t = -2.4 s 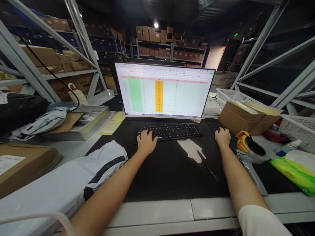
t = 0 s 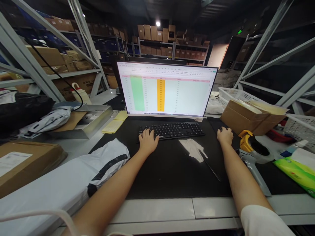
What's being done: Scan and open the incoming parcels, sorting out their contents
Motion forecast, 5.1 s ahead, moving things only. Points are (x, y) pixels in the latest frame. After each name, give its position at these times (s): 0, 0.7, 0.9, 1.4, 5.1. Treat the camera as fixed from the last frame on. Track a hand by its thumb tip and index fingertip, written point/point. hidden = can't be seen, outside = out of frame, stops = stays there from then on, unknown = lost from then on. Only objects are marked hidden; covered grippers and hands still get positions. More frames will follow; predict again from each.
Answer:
white plastic mailer bag: (65, 184) (65, 184) (65, 184) (65, 184) (122, 153)
left hand: (157, 136)/(153, 131) (157, 136)/(153, 131) (157, 136)/(153, 131) (157, 136)/(153, 131) (93, 150)/(121, 155)
right hand: (219, 130)/(222, 128) (219, 130)/(222, 128) (219, 130)/(222, 128) (217, 130)/(222, 127) (252, 166)/(259, 174)

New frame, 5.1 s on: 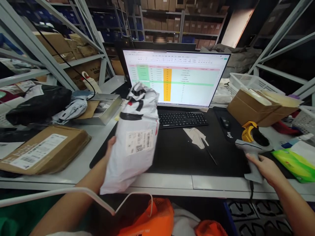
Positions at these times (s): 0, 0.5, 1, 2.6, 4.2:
white plastic mailer bag: (134, 139) (139, 153) (137, 155) hidden (163, 147)
black pen-shaped cutter: (210, 154) (210, 154) hidden (206, 145) (205, 155)
left hand: (112, 136)/(134, 141) (135, 168)/(138, 147) (117, 159)/(118, 155) unknown
right hand: (248, 154)/(254, 161) (201, 137)/(201, 135) (190, 124)/(193, 122) (203, 146)/(207, 146) (204, 163)/(204, 160)

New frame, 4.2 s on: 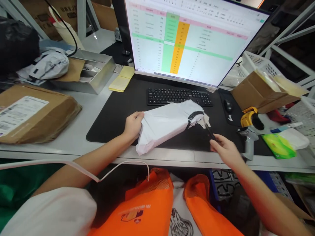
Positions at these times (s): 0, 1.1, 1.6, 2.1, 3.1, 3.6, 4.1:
white plastic mailer bag: (167, 123) (177, 138) (177, 136) (174, 136) (173, 133) (173, 132) (170, 128)
black pen-shaped cutter: (211, 134) (231, 161) (214, 137) stops
left hand: (146, 112)/(146, 115) (174, 159)/(173, 155) (177, 143)/(176, 144) (175, 141)/(173, 143) (175, 144)/(171, 144) (176, 141)/(175, 141) (177, 142)/(174, 144)
right hand: (211, 140)/(209, 138) (240, 164)/(225, 154) (193, 145)/(187, 138) (185, 140)/(181, 142) (182, 142)/(180, 143) (182, 142)/(177, 141) (182, 145)/(180, 146)

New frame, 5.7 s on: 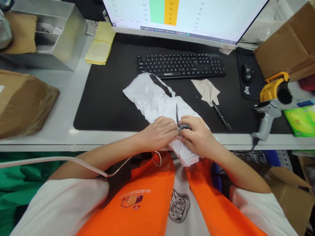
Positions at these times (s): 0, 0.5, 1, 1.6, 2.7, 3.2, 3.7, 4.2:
white plastic mailer bag: (165, 111) (164, 115) (155, 120) (142, 113) (172, 109) (158, 116) (165, 131) (195, 125)
pale blue product box: hidden hidden (171, 147) (158, 136) (152, 86) (130, 89) (98, 79) (89, 91)
left hand: (178, 140)/(176, 137) (178, 149)/(173, 143) (135, 152)/(123, 151) (140, 142)/(139, 138) (140, 105)/(118, 50) (114, 93)/(87, 65) outside/(29, 48) (106, 111)/(53, 92)
right hand: (178, 136)/(179, 136) (182, 144)/(189, 143) (208, 151)/(216, 157) (182, 146)/(172, 146) (196, 117)/(191, 114) (179, 113)/(178, 114) (172, 124)/(165, 106) (211, 131)/(201, 128)

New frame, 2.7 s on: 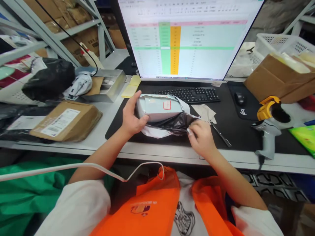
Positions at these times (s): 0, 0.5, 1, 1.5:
white plastic mailer bag: (172, 123) (164, 132) (169, 144) (192, 138)
pale blue product box: (158, 108) (146, 111) (130, 106) (123, 113)
left hand: (150, 119)/(143, 92) (137, 113)/(125, 99) (97, 105)/(105, 94) (129, 125)/(106, 113)
right hand: (189, 129)/(187, 127) (181, 129)/(180, 130) (175, 138)/(169, 123) (206, 143)/(198, 140)

